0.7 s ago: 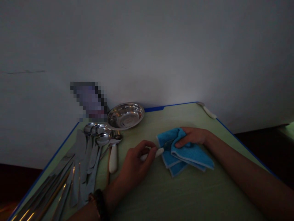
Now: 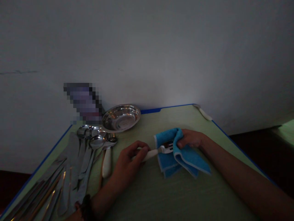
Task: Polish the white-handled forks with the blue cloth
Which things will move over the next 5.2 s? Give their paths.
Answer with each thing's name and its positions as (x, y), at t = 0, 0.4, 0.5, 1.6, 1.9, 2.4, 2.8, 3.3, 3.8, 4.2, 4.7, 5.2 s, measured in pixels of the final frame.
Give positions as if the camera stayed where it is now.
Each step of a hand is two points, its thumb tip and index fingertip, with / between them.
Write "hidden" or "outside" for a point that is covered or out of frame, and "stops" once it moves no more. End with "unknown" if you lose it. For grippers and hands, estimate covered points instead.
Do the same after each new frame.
white-handled fork: (155, 152) (153, 148) (153, 148) (152, 147) (152, 146) (153, 148) (154, 150) (153, 152) (152, 142) (151, 144) (148, 146) (147, 148)
blue cloth: (181, 153) (175, 146) (175, 146) (175, 146) (173, 142) (172, 145) (172, 147) (177, 152) (176, 154) (177, 161) (178, 165) (177, 166)
left hand: (148, 147)/(149, 153) (154, 151)/(152, 162) (154, 151)/(152, 161) (153, 150)/(152, 157) (152, 150)/(152, 157) (155, 152)/(154, 157) (155, 155)/(154, 160) (148, 149)/(148, 150) (134, 139)/(141, 134) (134, 136)/(142, 139) (131, 135)/(140, 140) (134, 140)/(143, 141)
right hand: (180, 148)/(164, 145) (171, 135)/(165, 135) (172, 136)/(165, 135) (170, 136)/(164, 134) (170, 129)/(166, 130) (167, 141)/(159, 135) (162, 143)/(159, 138) (172, 150)/(162, 146) (167, 151)/(160, 146) (162, 152)/(166, 155) (169, 162)/(164, 160) (164, 158)/(159, 159)

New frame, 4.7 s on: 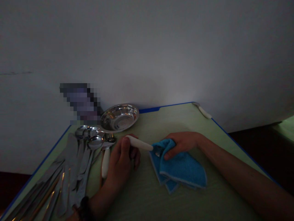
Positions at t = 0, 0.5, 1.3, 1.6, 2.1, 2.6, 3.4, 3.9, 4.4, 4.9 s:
white-handled fork: (147, 147) (146, 148) (142, 145) (145, 146) (140, 145) (143, 151) (150, 150) (149, 144) (144, 135) (147, 138)
blue cloth: (177, 165) (176, 166) (174, 159) (174, 161) (174, 159) (175, 159) (178, 161) (172, 146) (164, 126) (160, 135)
left hand: (128, 135)/(138, 141) (131, 140)/(141, 141) (131, 139)/(139, 142) (135, 141)/(142, 143) (127, 138)/(135, 141) (133, 148)/(139, 147) (144, 145)/(142, 148) (140, 142)/(138, 160) (137, 140)/(138, 152) (148, 148)/(148, 154)
right hand: (167, 162)/(163, 159) (163, 159)/(158, 159) (166, 140)/(164, 150) (162, 136)/(166, 152) (167, 153)/(158, 155) (166, 152)/(158, 155) (164, 156)/(164, 159) (163, 132)/(160, 136) (170, 114)/(162, 117) (164, 123)/(159, 125)

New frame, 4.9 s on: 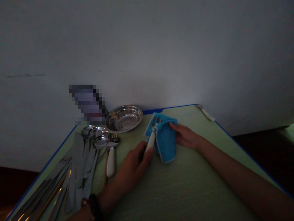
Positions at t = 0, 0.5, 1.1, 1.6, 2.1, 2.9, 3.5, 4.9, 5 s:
white-handled fork: (152, 139) (150, 136) (139, 128) (151, 134) (156, 144) (156, 147) (156, 152) (154, 141) (154, 141)
blue cloth: (164, 136) (165, 134) (166, 133) (166, 139) (169, 144) (169, 144) (173, 151) (170, 146) (169, 146)
left hand: (152, 149)/(152, 154) (150, 147)/(152, 149) (138, 139)/(142, 143) (148, 145)/(150, 143) (156, 153)/(157, 150) (156, 155)/(155, 161) (156, 157)/(153, 167) (147, 144)/(148, 141) (146, 143)/(147, 140)
right hand: (168, 124)/(162, 126) (172, 119)/(163, 123) (174, 118)/(164, 123) (170, 122)/(164, 128) (171, 137)/(164, 134) (166, 136)/(163, 133) (164, 143)/(162, 140) (166, 137)/(161, 134) (166, 136)/(162, 134)

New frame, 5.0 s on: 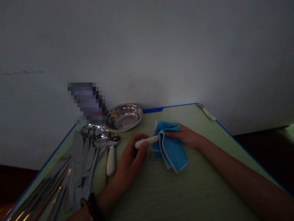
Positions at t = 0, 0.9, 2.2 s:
white-handled fork: (154, 139) (161, 139) (166, 137)
blue cloth: (170, 145) (174, 144) (177, 141)
left hand: (146, 142)/(147, 139) (141, 151)/(146, 160) (147, 153)/(145, 150)
right hand: (166, 135)/(162, 133) (168, 132)/(164, 131) (170, 128)/(169, 127)

